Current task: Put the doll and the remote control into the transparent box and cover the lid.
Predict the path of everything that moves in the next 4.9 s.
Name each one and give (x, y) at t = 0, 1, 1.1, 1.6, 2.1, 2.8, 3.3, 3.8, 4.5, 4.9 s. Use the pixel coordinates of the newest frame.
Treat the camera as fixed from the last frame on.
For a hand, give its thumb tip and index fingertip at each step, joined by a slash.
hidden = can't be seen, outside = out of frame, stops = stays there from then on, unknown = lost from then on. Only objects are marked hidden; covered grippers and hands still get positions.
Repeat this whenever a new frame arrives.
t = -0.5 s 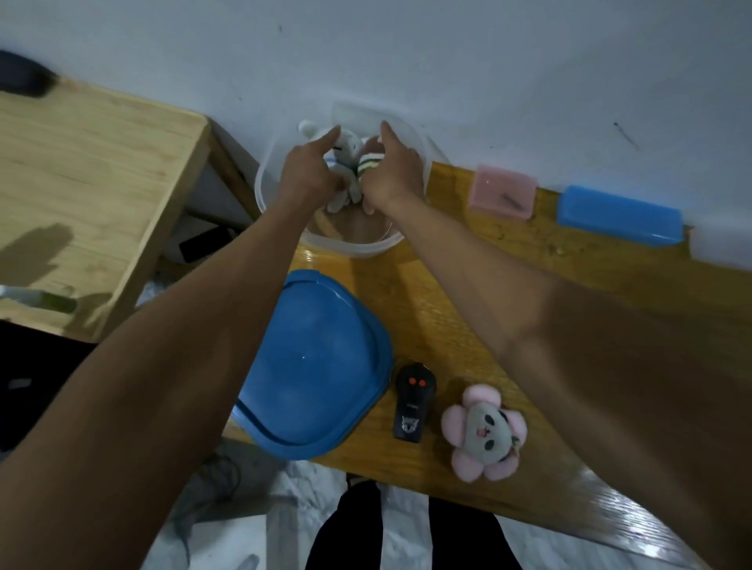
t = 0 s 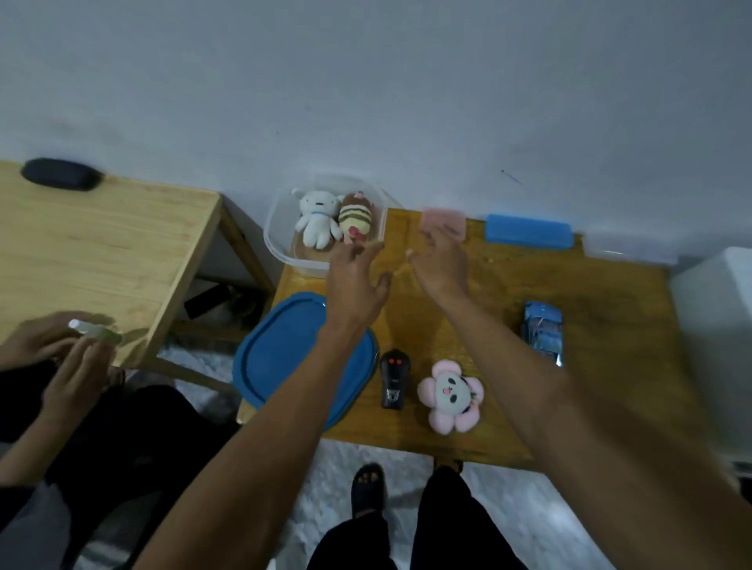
black remote control: (394, 378) (402, 368) (408, 356) (336, 224) (309, 226) (309, 238) (307, 247) (307, 247) hidden hidden
pink flower plush doll: (451, 396) (451, 395) (449, 370) (379, 232) (342, 234) (342, 240) (339, 248) (339, 248) hidden hidden
blue plastic lid: (301, 358) (301, 358) (301, 358) (301, 358) (301, 358) (301, 358) (301, 358) (311, 364) (328, 237) (327, 217)
left hand: (388, 276)/(379, 250) (402, 387)/(402, 339) (413, 372)/(404, 321) (356, 245)/(333, 191) (319, 249)/(314, 211) (306, 233)/(295, 201) (265, 341)/(237, 320) (272, 354)/(238, 328) (306, 225)/(267, 196) (312, 218)/(284, 195)
right hand: (407, 252)/(416, 230) (435, 395)/(458, 368) (433, 374)/(461, 343) (367, 234)/(390, 202) (334, 239)/(339, 206) (337, 226)/(339, 200) (338, 329)/(346, 304) (336, 350)/(344, 293) (354, 234)/(381, 193) (352, 220)/(380, 195)

